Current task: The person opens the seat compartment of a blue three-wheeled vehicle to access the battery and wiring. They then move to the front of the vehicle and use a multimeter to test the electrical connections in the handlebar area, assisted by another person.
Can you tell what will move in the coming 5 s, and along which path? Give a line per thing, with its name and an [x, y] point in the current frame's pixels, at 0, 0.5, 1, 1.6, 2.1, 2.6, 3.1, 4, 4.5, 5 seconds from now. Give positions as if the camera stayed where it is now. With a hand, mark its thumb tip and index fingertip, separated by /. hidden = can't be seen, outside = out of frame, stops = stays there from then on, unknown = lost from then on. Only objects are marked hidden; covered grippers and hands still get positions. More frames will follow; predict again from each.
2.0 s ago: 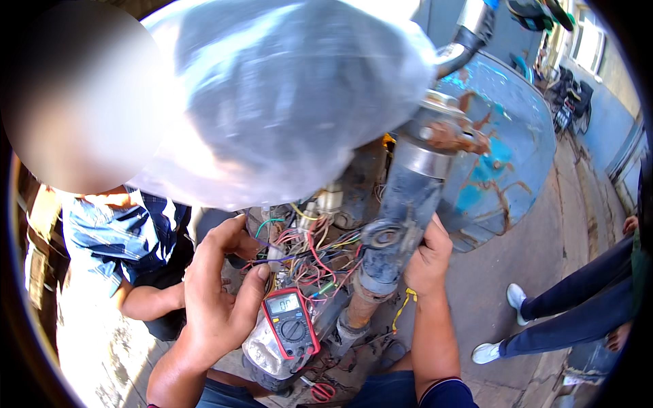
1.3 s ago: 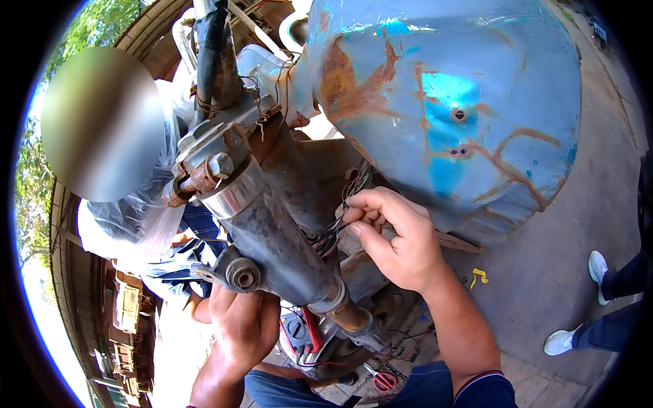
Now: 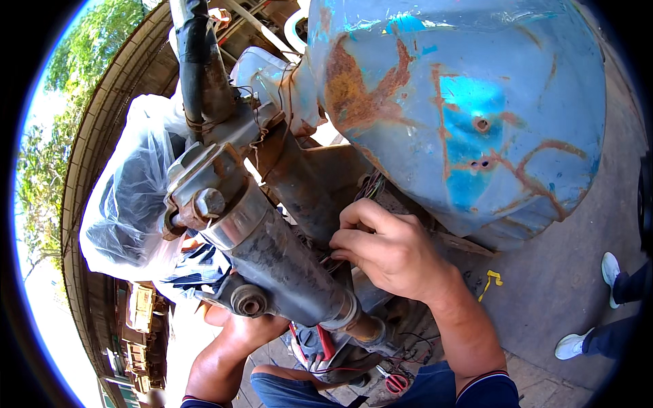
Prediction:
left hand: [297, 297]/[296, 275] [296, 304]/[296, 279] [288, 297]/[282, 273] [299, 295]/[297, 272] [299, 295]/[294, 260] [303, 295]/[298, 259] unknown
right hand: [339, 256]/[344, 243] [365, 246]/[359, 229] [347, 257]/[350, 247] [344, 253]/[341, 243] [340, 251]/[339, 242] [341, 255]/[344, 248] [344, 255]/[348, 225] [340, 250]/[342, 242] [342, 256]/[342, 237] [336, 257]/[344, 251]

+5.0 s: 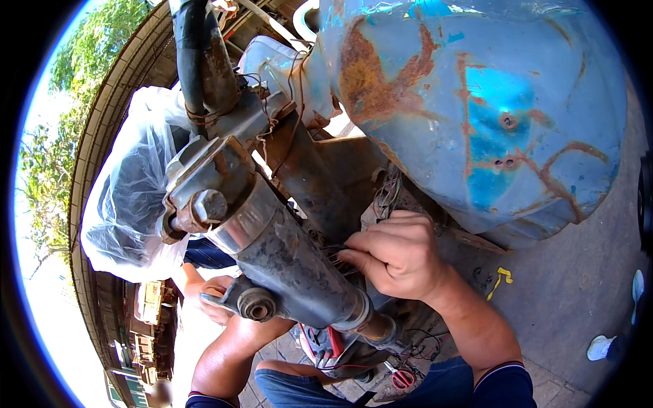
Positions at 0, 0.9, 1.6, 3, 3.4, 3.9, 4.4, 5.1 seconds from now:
left hand: [317, 286]/[304, 247] [308, 277]/[298, 246] [310, 295]/[306, 271] [302, 282]/[300, 256] [297, 287]/[299, 268] [296, 276]/[295, 252] [314, 307]/[308, 233] [313, 308]/[302, 244]
right hand: [348, 255]/[356, 249] [348, 252]/[351, 241] [352, 251]/[352, 236] [344, 256]/[344, 240] [384, 225]/[386, 223] [408, 258]/[417, 254] [355, 240]/[359, 229] [352, 236]/[359, 235]

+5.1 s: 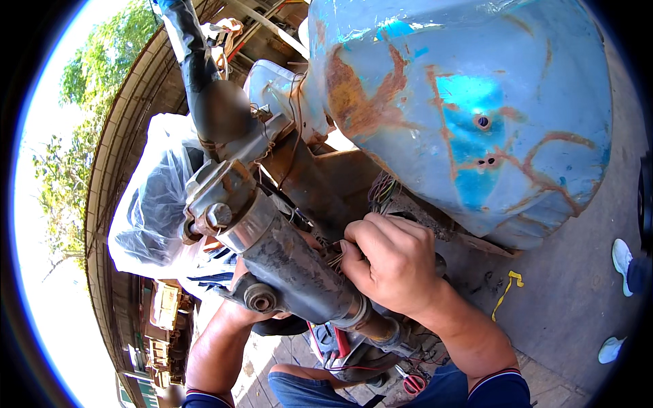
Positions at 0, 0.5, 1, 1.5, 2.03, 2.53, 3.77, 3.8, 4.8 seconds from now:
left hand: [317, 308]/[308, 250] [314, 304]/[306, 243] [308, 301]/[307, 255] [309, 290]/[308, 251] [310, 290]/[304, 246] [308, 283]/[306, 252] [309, 272]/[312, 247] [311, 273]/[313, 247] [320, 272]/[322, 235]
right hand: [353, 242]/[358, 241] [346, 254]/[341, 242] [369, 234]/[369, 229] [347, 254]/[349, 247] [354, 259]/[353, 249] [402, 256]/[392, 240] [375, 257]/[377, 251] [368, 255]/[368, 249] [367, 236]/[368, 222]

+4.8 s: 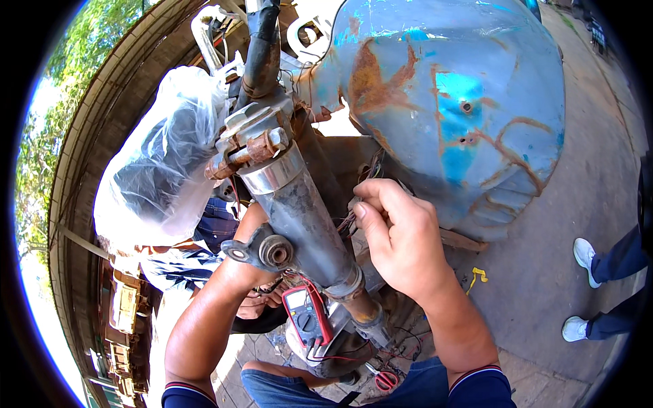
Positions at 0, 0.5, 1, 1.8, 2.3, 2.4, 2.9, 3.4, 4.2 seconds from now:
right hand: [361, 208]/[363, 194] [374, 218]/[373, 206] [357, 222]/[353, 215] [351, 224]/[344, 210] [352, 217]/[354, 211] [350, 219]/[355, 213] [345, 209]/[362, 219] [361, 228]/[356, 209] [365, 206]/[356, 196]

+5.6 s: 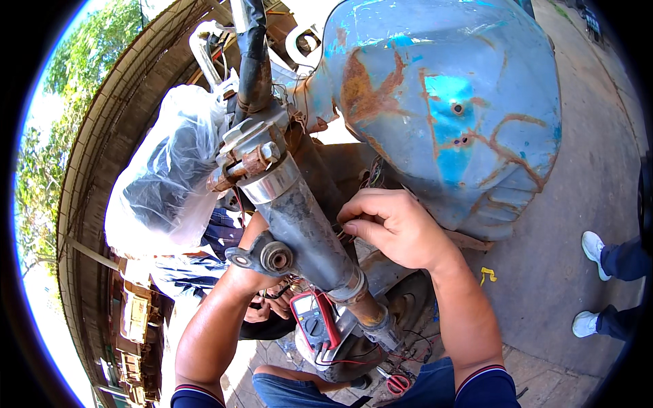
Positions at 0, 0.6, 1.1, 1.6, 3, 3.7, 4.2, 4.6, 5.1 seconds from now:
red multimeter probe with lead: hidden hidden hidden [337, 374] [396, 370] [344, 395] [372, 406] outside outside
black multimeter probe with lead: hidden hidden hidden hidden [386, 370] hidden hidden hidden [366, 407]
left hand: [309, 255]/[316, 222] [300, 253]/[313, 237] [235, 310]/[217, 279] [241, 362]/[239, 357] [357, 378]/[362, 386] [324, 384]/[336, 382] [378, 407]/[383, 394] outside outside
right hand: [351, 228]/[346, 218] [351, 219]/[356, 214] [427, 217]/[433, 189] [456, 321]/[452, 312] [431, 356]/[436, 360] [348, 405]/[352, 398] [358, 403]/[360, 398] [374, 406]/[381, 401] [387, 394]/[388, 389]

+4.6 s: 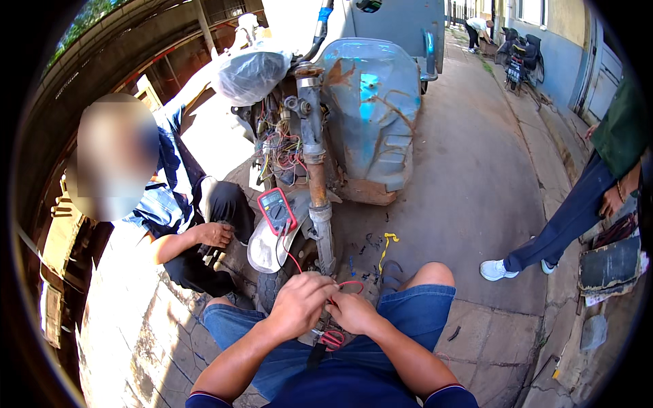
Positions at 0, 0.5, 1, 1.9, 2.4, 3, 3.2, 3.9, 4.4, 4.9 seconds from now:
red multimeter probe with lead: [342, 286] [322, 299] [291, 307] [254, 259] [260, 276] [243, 273] [242, 275] [263, 247] [282, 181] [297, 161]
black multimeter probe with lead: hidden [324, 297] [339, 285] [292, 243] [298, 262] [284, 256] [284, 258] [313, 201] [303, 185] [313, 162]
small black and blue wire connector: hidden hidden hidden [311, 208] [330, 207] [330, 271] hidden hidden hidden hidden
left hand: [324, 304]/[335, 285] [310, 313]/[313, 304] [284, 308]/[289, 305] [274, 272]/[284, 262] [277, 283]/[284, 279] [264, 283]/[272, 275] [262, 286]/[272, 277] [271, 256]/[287, 246] [270, 205]/[272, 193] [242, 209]/[241, 202]
right hand: [328, 306]/[332, 306] [337, 287]/[336, 283] [390, 215]/[390, 218] [284, 241]/[286, 228] [333, 204]/[314, 219] [329, 277]/[344, 276] [342, 285]/[350, 279] [301, 222]/[288, 219] [293, 208]/[293, 188] [303, 178]/[312, 170]

